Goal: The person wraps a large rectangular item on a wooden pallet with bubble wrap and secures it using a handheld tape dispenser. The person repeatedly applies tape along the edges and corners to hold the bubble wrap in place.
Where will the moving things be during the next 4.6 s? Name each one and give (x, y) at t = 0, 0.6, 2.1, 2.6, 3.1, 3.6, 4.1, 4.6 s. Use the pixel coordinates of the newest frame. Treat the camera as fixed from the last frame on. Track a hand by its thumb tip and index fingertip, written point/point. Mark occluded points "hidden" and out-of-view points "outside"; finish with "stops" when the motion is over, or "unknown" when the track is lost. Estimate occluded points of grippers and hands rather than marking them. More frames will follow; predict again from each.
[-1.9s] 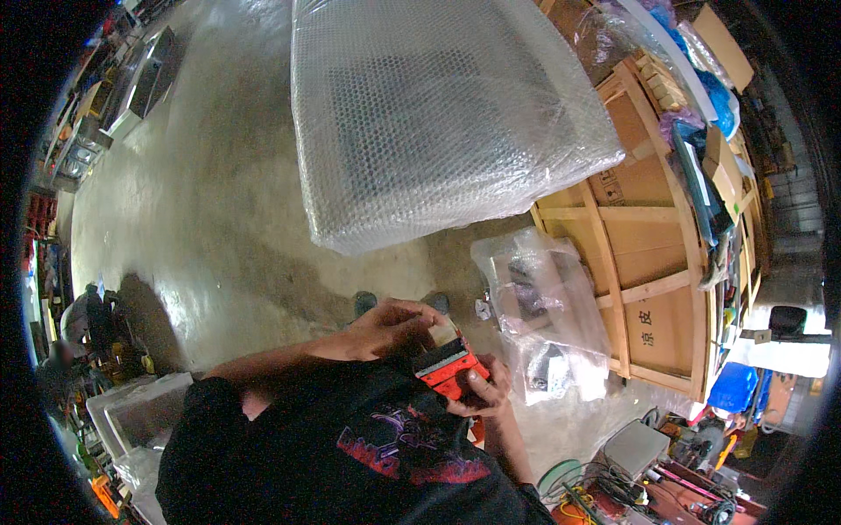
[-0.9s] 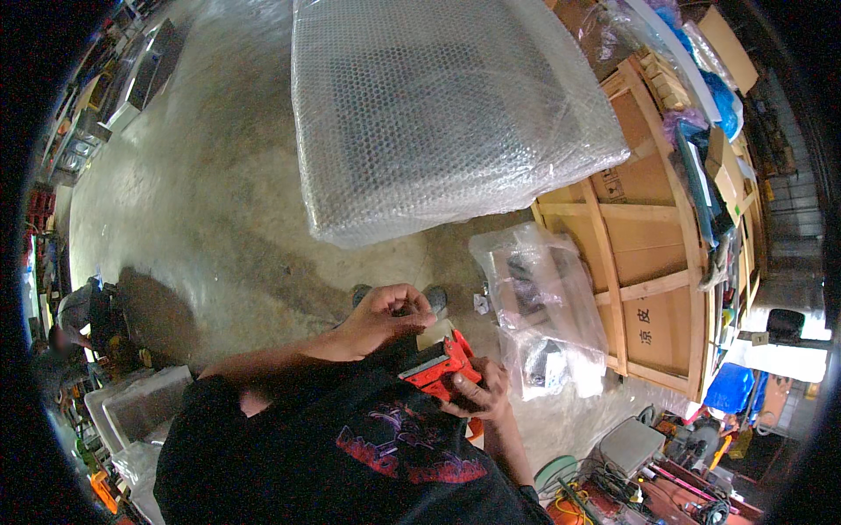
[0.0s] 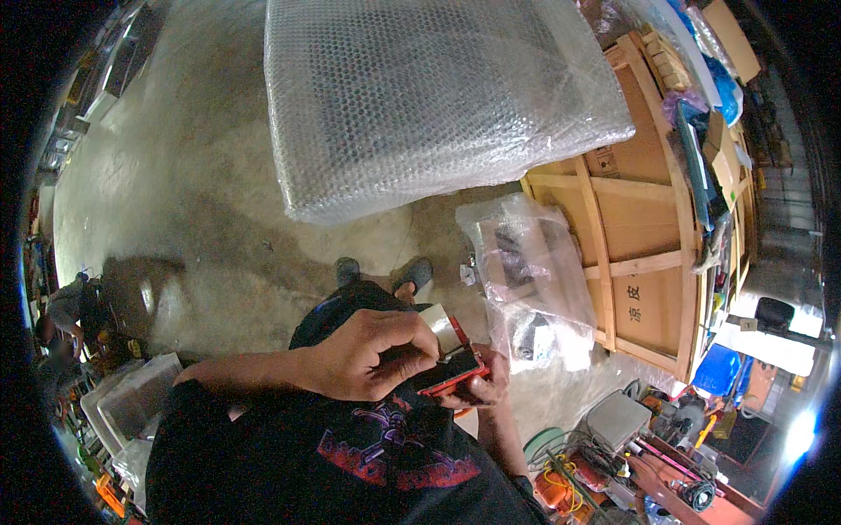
red tape dispenser with clear tape roll: (453, 361) (463, 248) (433, 276) (383, 286) (375, 251) (398, 262) (421, 272) (449, 258)
left hand: (427, 365)/(429, 358) (449, 102)/(442, 96) (416, 242)/(406, 249) (372, 234)/(374, 241) (350, 135)/(353, 100) (352, 219)/(375, 206) (420, 223)/(410, 237) (460, 224)/(451, 221)
right hand: (439, 392)/(462, 360) (442, 287)/(481, 229) (415, 307)/(449, 265) (379, 329)/(395, 273) (367, 287)/(386, 237) (359, 267)/(369, 249) (394, 292)/(433, 269) (417, 276)/(462, 261)

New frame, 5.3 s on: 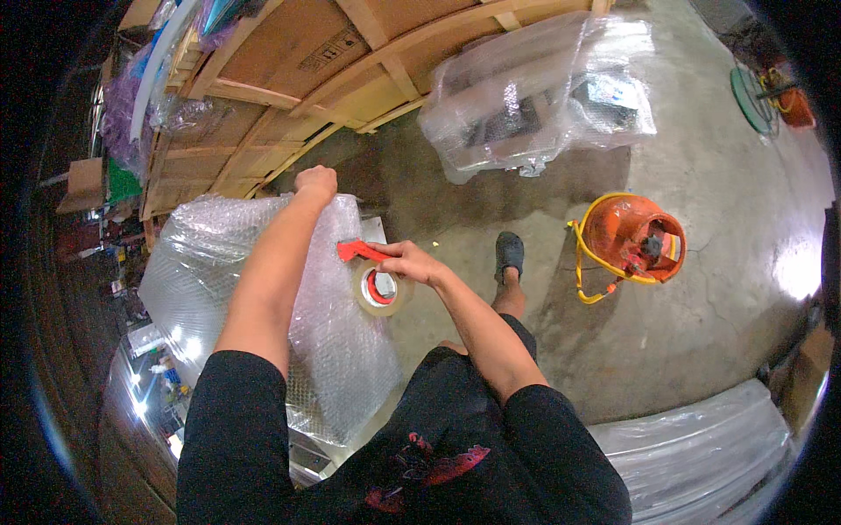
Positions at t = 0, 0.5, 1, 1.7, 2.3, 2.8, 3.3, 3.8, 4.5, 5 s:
red tape dispenser with clear tape roll: (373, 270) (407, 349) (429, 398) (496, 381) (509, 334) (512, 323) (473, 274) (414, 282) (364, 281) (367, 282)
left hand: (325, 184)/(323, 180) (363, 263)/(359, 249) (387, 384)/(393, 362) (402, 345)/(398, 327) (388, 287)/(380, 265) (371, 248)/(366, 234) (391, 240)/(377, 233) (400, 236)/(405, 256) (327, 200)/(321, 189) (335, 192)/(318, 195)
right hand: (379, 269)/(366, 245) (416, 350)/(397, 326) (424, 411)/(416, 394) (489, 391)/(498, 361) (503, 350)/(508, 321) (508, 340)/(516, 308) (476, 301)/(486, 261) (426, 314)/(425, 260) (367, 281)/(358, 257) (366, 284)/(360, 256)

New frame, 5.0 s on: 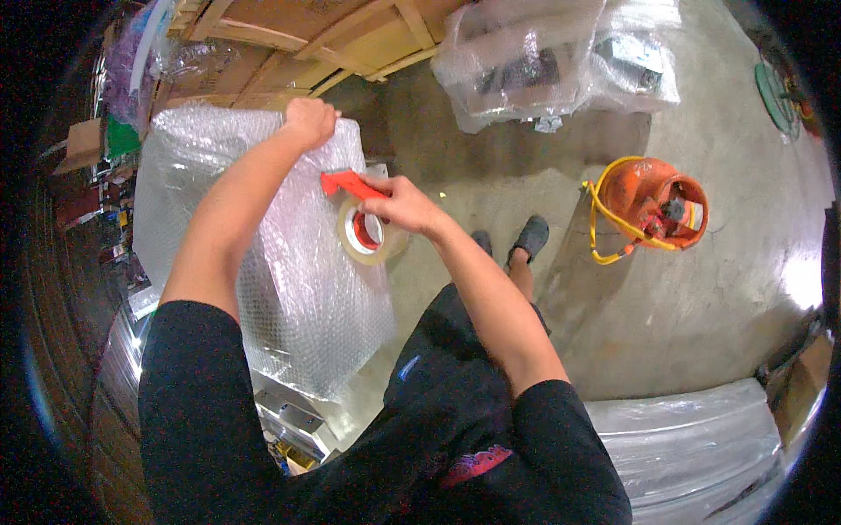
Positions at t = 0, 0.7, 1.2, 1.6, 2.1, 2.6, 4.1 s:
red tape dispenser with clear tape roll: (363, 210) (421, 365) (503, 334) (546, 325) (525, 297) hidden (235, 374)
left hand: (337, 119)/(318, 123) (382, 351)/(385, 330) (387, 324)/(389, 289) (355, 147)/(347, 112) (466, 350)/(467, 339) (440, 414)/(444, 412) (246, 386)/(250, 381)
right hand: (362, 210)/(357, 183) (411, 381)/(405, 359) (495, 345)/(493, 309) (546, 340)/(549, 305) (521, 317)/(524, 275) (434, 356)/(435, 336) (242, 379)/(231, 372)

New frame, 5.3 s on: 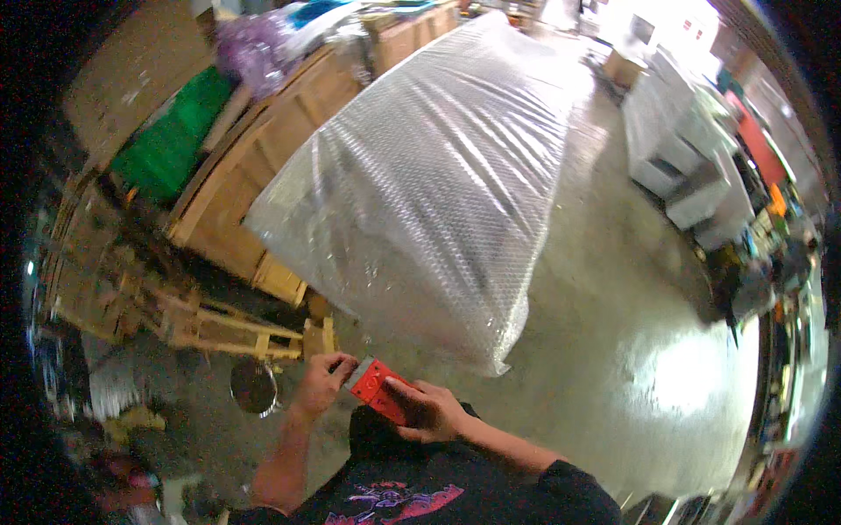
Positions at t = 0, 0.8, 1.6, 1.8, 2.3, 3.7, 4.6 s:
red tape dispenser with clear tape roll: (381, 391) (437, 364) (424, 392) (429, 375) (406, 401) (355, 358) hidden
left hand: (354, 362)/(357, 363) (455, 308)/(499, 284) (429, 348)/(453, 352) (436, 352)/(458, 355) (419, 370)/(441, 361) (371, 292)/(400, 278) (381, 309)/(399, 318)
right hand: (403, 430)/(391, 379) (413, 378)/(467, 358) (403, 401)/(437, 384) (406, 383)/(433, 371) (380, 405)/(413, 394) (331, 375)/(370, 354) (350, 365)/(364, 364)

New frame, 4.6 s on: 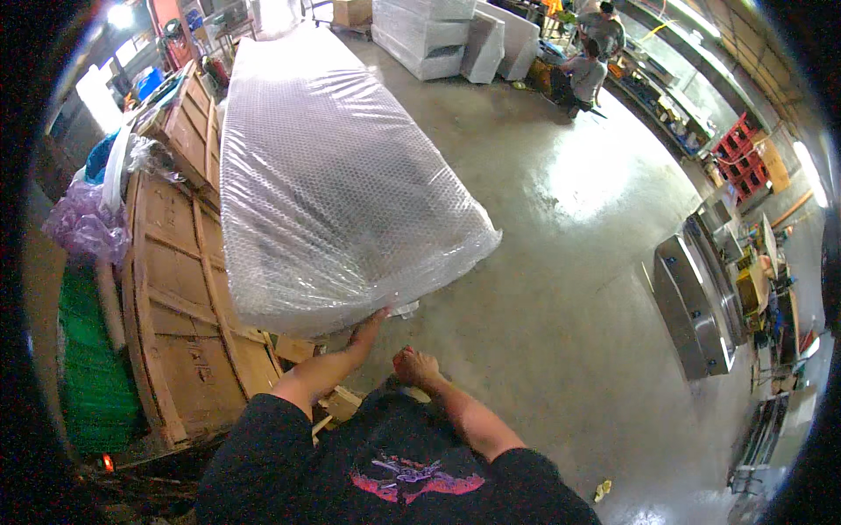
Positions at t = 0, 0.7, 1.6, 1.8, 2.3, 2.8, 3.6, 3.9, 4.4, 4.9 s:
red tape dispenser with clear tape roll: hidden (415, 381) (368, 354) (356, 333) (368, 366) (360, 347) (406, 368) (393, 326) (397, 339) (406, 382)
left hand: (369, 315)/(387, 307) (396, 344)/(399, 351) (352, 294)/(347, 293) (316, 242)/(315, 234) (350, 360)/(363, 331) (362, 341)/(361, 327) (399, 330)/(400, 338) (364, 248)/(367, 232) (393, 339)/(401, 319) (395, 322)/(392, 314)
right hand: (397, 373)/(403, 363) (417, 406)/(418, 366) (368, 384)/(374, 339) (353, 368)/(363, 313) (365, 388)/(364, 351) (352, 368)/(353, 350) (406, 401)/(413, 356) (392, 364)/(403, 319) (390, 356)/(393, 332) (399, 391)/(409, 382)

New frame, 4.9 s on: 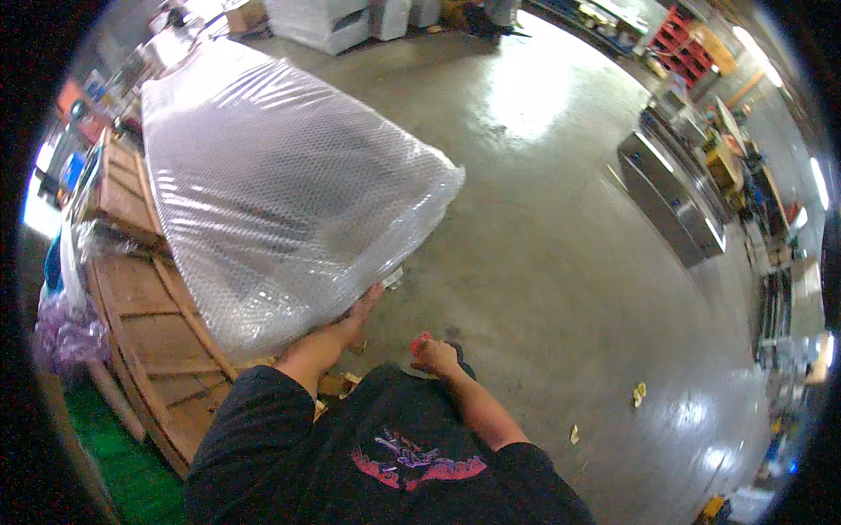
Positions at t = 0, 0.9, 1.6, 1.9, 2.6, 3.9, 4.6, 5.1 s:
red tape dispenser with clear tape roll: (419, 352) (444, 316) (451, 299) (408, 270) (350, 331) (347, 330) (317, 389) (424, 335)
left hand: (386, 296)/(380, 289) (432, 284)/(420, 301) (439, 269)/(433, 271) (420, 202)/(419, 199) (453, 283)/(463, 276) (315, 286)/(329, 282) (286, 333)/(302, 332) (314, 346)/(318, 351)
right hand: (415, 363)/(421, 351) (430, 345)/(453, 309) (435, 321)/(459, 292) (416, 280)/(415, 265) (362, 337)/(353, 316) (353, 316)/(338, 318) (309, 385)/(312, 368) (401, 353)/(428, 336)

